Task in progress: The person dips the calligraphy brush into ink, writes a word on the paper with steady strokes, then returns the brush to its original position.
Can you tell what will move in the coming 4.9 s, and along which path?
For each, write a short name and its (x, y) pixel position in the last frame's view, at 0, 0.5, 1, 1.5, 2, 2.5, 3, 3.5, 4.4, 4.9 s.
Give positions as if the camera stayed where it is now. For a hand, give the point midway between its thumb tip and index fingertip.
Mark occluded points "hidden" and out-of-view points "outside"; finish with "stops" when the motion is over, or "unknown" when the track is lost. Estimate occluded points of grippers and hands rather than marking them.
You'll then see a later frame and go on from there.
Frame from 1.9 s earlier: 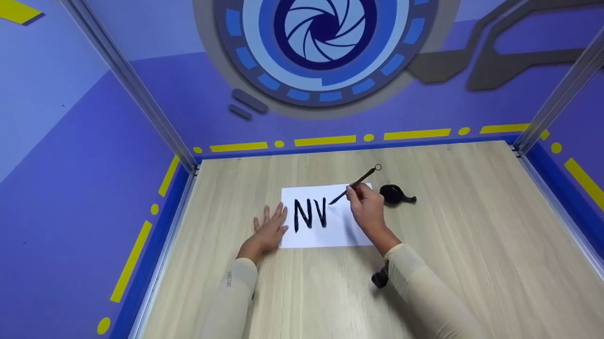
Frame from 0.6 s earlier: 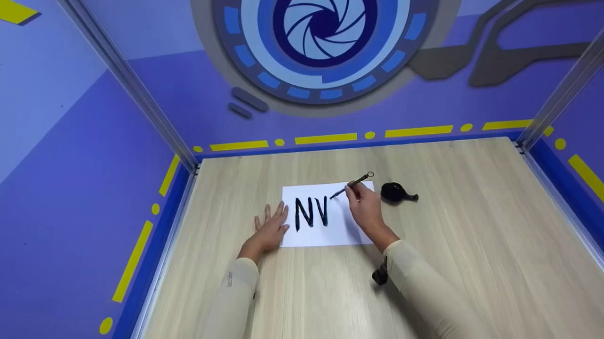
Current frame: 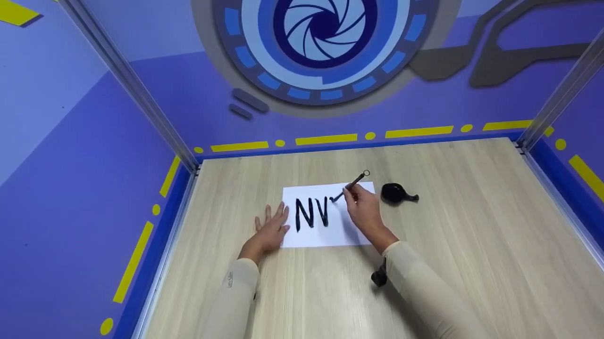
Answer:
black calligraphy brush: (350, 186) (350, 186) (348, 190) (352, 184) (361, 179) (362, 186) (362, 187) (360, 186) stops
right hand: (347, 194) (347, 195) (346, 199) (350, 192) (358, 189) (360, 192) (358, 194) (357, 194) (356, 196) (354, 198)

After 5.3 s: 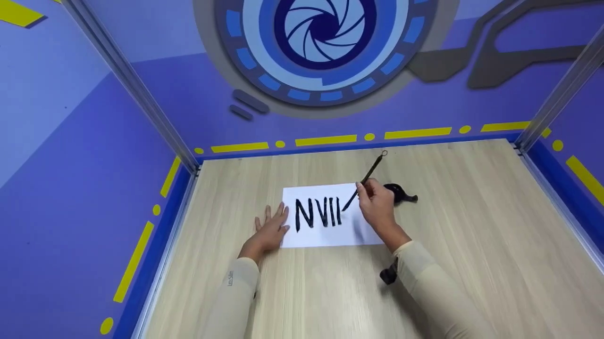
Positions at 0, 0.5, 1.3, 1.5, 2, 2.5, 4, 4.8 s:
black calligraphy brush: (364, 182) (367, 185) (357, 190) (357, 191) (360, 198) (355, 207) (379, 188) (375, 187)
right hand: (362, 191) (362, 191) (356, 196) (356, 198) (360, 205) (354, 217) (375, 194) (372, 193)

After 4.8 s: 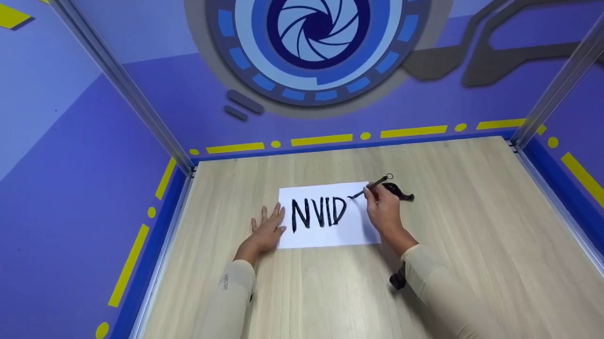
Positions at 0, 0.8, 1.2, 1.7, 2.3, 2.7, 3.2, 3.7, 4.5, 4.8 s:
black calligraphy brush: (371, 186) (367, 187) (368, 187) (366, 190) (371, 185) (383, 180) (386, 182) (381, 184) (377, 185) (375, 187)
right hand: (368, 193) (364, 194) (365, 195) (364, 198) (367, 194) (380, 190) (381, 189) (378, 190) (373, 193) (372, 196)

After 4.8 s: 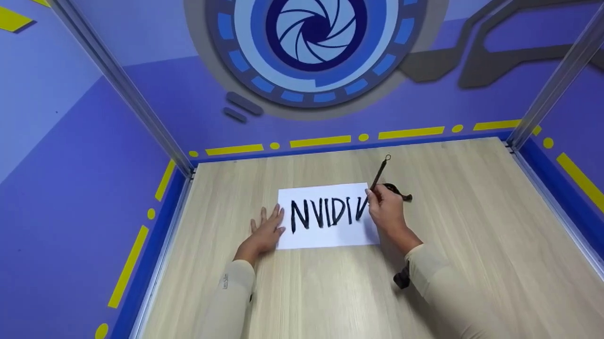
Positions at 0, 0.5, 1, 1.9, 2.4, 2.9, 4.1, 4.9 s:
black calligraphy brush: (373, 187) (372, 190) (378, 185) (388, 184) (382, 185) (380, 185) (390, 184) (385, 192)
right hand: (370, 196) (370, 200) (375, 195) (384, 191) (379, 191) (378, 194) (388, 193) (381, 200)

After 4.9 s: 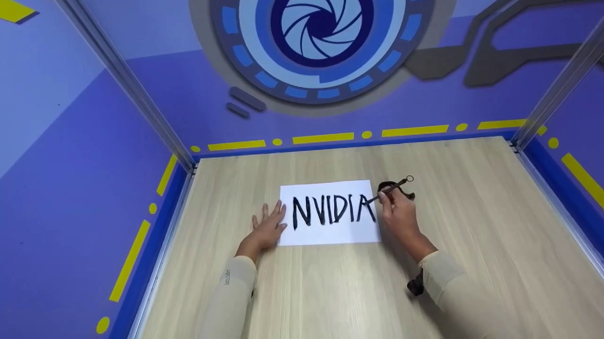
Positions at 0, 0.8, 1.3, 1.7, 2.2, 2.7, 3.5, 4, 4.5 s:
black calligraphy brush: (388, 190) (379, 196) (385, 188) (397, 183) (414, 175) (426, 171) (421, 170) (413, 180) (411, 183)
right hand: (384, 198) (379, 202) (379, 193) (390, 188) (408, 183) (425, 175) (422, 168) (414, 179) (411, 182)

